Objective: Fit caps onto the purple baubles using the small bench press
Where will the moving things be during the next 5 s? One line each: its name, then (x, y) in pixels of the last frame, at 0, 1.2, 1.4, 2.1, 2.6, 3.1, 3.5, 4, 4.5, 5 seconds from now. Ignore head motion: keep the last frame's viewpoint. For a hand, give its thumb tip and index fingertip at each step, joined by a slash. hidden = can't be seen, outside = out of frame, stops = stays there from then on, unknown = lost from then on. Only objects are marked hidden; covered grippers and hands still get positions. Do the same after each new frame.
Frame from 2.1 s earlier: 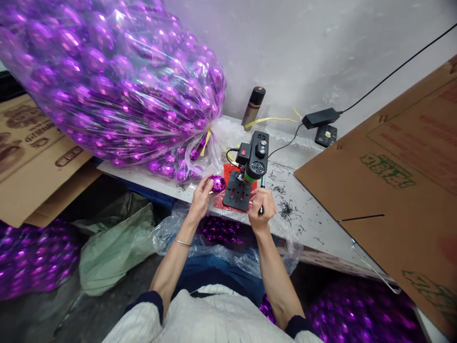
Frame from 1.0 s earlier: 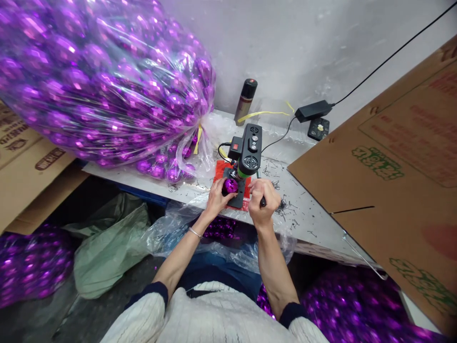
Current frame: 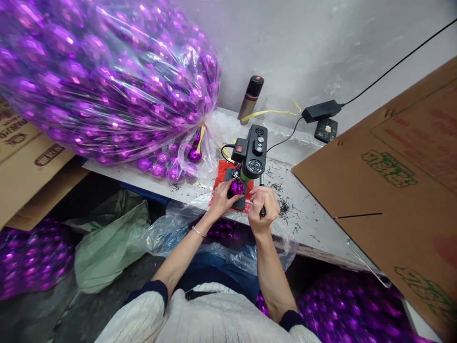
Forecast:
black press lever handle: (263, 211) (254, 213) (255, 213) (260, 210) (258, 211) (262, 209) (261, 210) (263, 210) (256, 214) (254, 214)
purple bauble: hidden hidden hidden hidden (198, 148) (223, 194) (230, 189) (237, 188) stops
left hand: (242, 195)/(236, 179) (240, 194)/(236, 180) (241, 194)/(236, 179) (197, 156)/(199, 151) (205, 152)/(198, 137) (230, 198)/(222, 185) (234, 194)/(229, 181) (242, 195)/(237, 179) stops
right hand: (257, 195)/(249, 201) (250, 204)/(243, 207) (255, 200)/(246, 206) (257, 195)/(248, 204) (255, 197)/(246, 204) (258, 194)/(249, 201) (257, 196)/(248, 201) (258, 195)/(249, 200) (252, 201)/(244, 205) (252, 202)/(244, 206)

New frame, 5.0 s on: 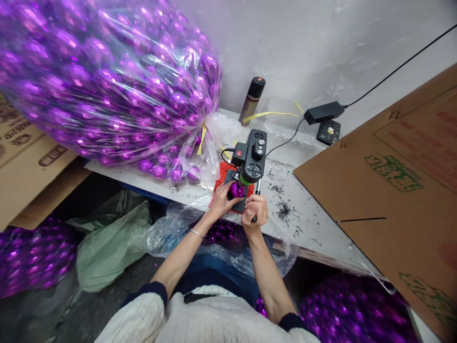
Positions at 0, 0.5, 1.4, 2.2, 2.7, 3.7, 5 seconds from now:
black press lever handle: (254, 217) (265, 211) (260, 213) (264, 210) (270, 207) (269, 209) (254, 217)
purple bauble: hidden hidden hidden (201, 179) (225, 191) (237, 189) (237, 190)
left hand: (241, 197)/(236, 181) (242, 197)/(236, 180) (196, 165)/(192, 164) (194, 170)/(201, 170) (230, 195)/(223, 182) (241, 197)/(236, 181) (241, 197)/(237, 182)
right hand: (252, 205)/(244, 208) (262, 197)/(252, 205) (258, 197)/(249, 206) (260, 194)/(251, 203) (265, 188)/(255, 199) (263, 193)/(253, 200) (251, 206)/(244, 209)

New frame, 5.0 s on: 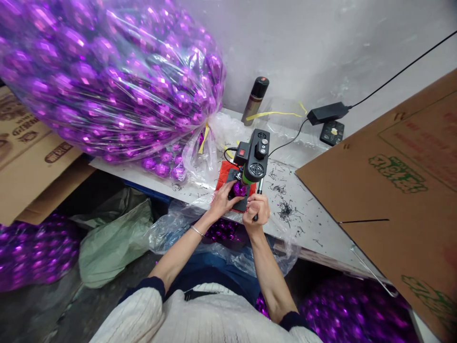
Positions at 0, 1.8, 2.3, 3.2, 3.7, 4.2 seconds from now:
black press lever handle: (256, 216) (261, 213) (261, 213) (263, 212) (265, 211) (267, 211)
purple bauble: hidden hidden hidden (204, 187) (229, 187) (236, 190)
left hand: (242, 197)/(239, 182) (209, 141)/(207, 137) (213, 150)/(213, 150) (202, 184)/(204, 176) (236, 194)/(227, 182) (240, 196)/(234, 181)
right hand: (253, 205)/(246, 209) (258, 199)/(249, 205) (258, 198)/(249, 205) (260, 196)/(250, 203) stops

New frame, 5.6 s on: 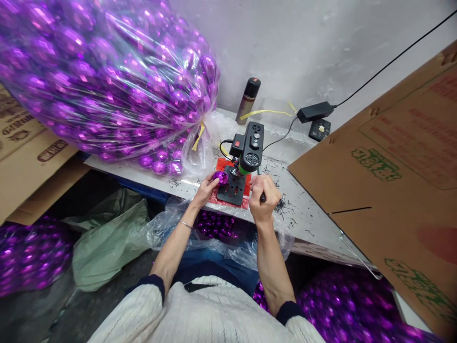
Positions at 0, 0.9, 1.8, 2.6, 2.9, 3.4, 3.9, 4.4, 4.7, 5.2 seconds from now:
black press lever handle: (263, 197) (263, 197) (262, 199) (255, 204) (252, 206) (251, 207) (252, 207) (252, 207) (251, 207) (258, 203)
purple bauble: (221, 178) (221, 188) (230, 181) (235, 184) stops
left hand: (220, 180)/(221, 171) (220, 197)/(221, 179) (234, 187)/(228, 174) (239, 191)/(234, 176) stops
right hand: (258, 182)/(249, 190) (257, 183)/(249, 192) (256, 184)/(247, 189) (251, 190)/(243, 196) (249, 194)/(242, 197) (249, 195)/(242, 199) (249, 195)/(242, 199) (249, 195)/(243, 199) (249, 196)/(242, 200) (255, 190)/(246, 198)

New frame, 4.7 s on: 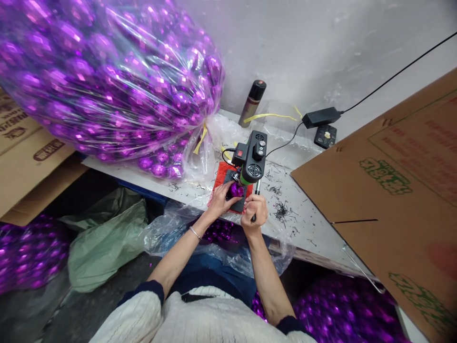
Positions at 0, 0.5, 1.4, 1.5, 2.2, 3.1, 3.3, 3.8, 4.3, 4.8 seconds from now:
black press lever handle: (253, 217) (261, 215) (253, 217) (253, 217) (267, 208) (261, 212) (261, 212) (261, 212) (262, 211) (268, 207)
purple bauble: (236, 190) (237, 190) (237, 190) (237, 190) (233, 210) hidden hidden hidden hidden hidden
purple bauble: hidden hidden hidden hidden hidden hidden hidden (197, 173) (217, 194) (224, 188)
left hand: (240, 197)/(235, 182) (241, 198)/(236, 182) (241, 197)/(235, 182) (240, 197)/(235, 182) (237, 225)/(231, 201) (193, 146)/(188, 138) (194, 147)/(187, 139) (194, 170)/(201, 169) (219, 192)/(217, 187) (229, 189)/(225, 182)
right hand: (251, 205)/(244, 209) (258, 200)/(249, 208) (251, 205)/(245, 209) (250, 205)/(244, 209) (265, 192)/(255, 203) (259, 196)/(250, 205) (258, 197)/(249, 205) (258, 196)/(250, 205) (258, 196)/(249, 203) (262, 191)/(253, 199)

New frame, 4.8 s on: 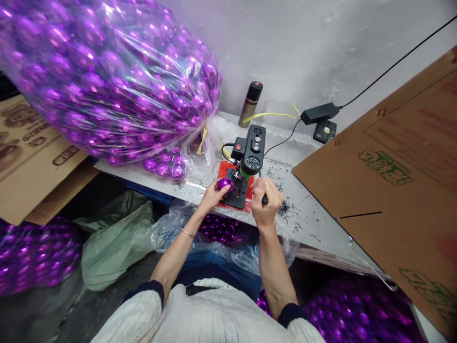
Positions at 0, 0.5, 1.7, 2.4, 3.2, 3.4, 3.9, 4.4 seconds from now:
black press lever handle: (265, 199) (263, 200) (253, 211) (255, 209) stops
purple bauble: (225, 186) (233, 186) (238, 187) (238, 187) hidden hidden hidden hidden
left hand: (230, 186)/(226, 180) (238, 194)/(233, 179) (241, 195)/(236, 180) (243, 195)/(237, 179) (191, 156)/(196, 154) (189, 159)/(192, 155) (198, 156)/(199, 156) (200, 161)/(200, 151)
right hand: (258, 184)/(250, 193) (258, 186)/(250, 192) (251, 198)/(244, 203) (255, 195)/(247, 202) stops

